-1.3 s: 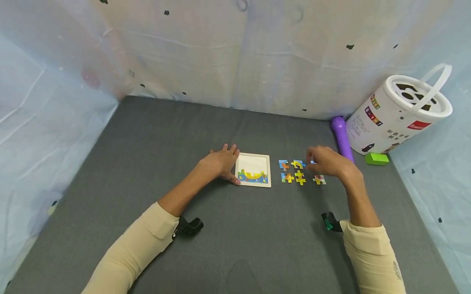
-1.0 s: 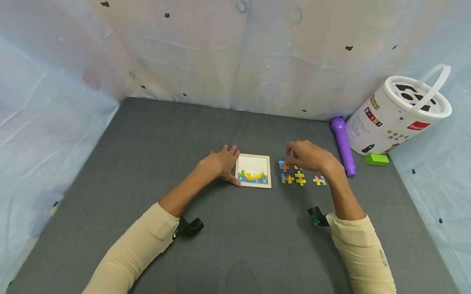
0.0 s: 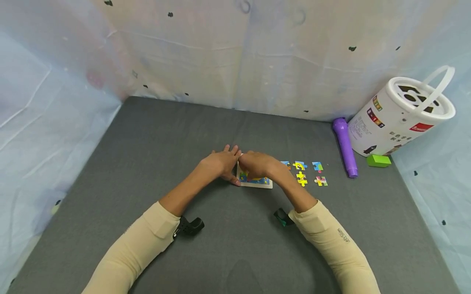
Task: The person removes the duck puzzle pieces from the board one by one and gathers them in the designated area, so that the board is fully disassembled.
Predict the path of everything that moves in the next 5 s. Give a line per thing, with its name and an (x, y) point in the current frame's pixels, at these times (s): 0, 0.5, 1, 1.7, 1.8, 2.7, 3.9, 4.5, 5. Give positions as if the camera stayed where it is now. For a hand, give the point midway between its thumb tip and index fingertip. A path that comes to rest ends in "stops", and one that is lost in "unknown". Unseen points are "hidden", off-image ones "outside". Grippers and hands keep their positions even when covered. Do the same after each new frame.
blue-green corner puzzle piece: (243, 176) (243, 175) (244, 176) (244, 175) (244, 174) (284, 185) (290, 194) stops
right hand: (243, 178) (243, 178) (244, 177) (242, 177) (241, 175) (280, 181) (290, 197) (284, 186) (258, 174)

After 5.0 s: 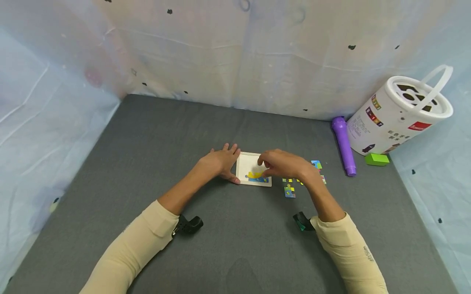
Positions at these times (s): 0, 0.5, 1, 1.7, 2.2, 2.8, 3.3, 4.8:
yellow duck-body edge puzzle piece: (253, 176) (253, 177) (253, 176) (256, 174) (296, 185) (304, 191) stops
right hand: (257, 172) (254, 180) (255, 178) (257, 173) (297, 182) (304, 189) (304, 189) (260, 176)

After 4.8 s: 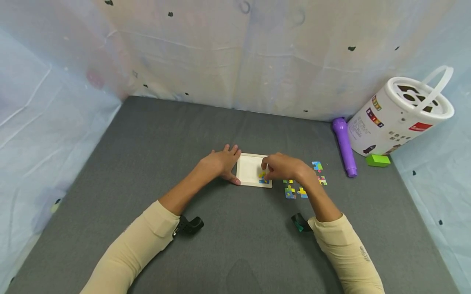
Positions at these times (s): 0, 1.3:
blue-yellow corner puzzle piece: (263, 177) (298, 173)
right hand: (261, 177) (292, 170)

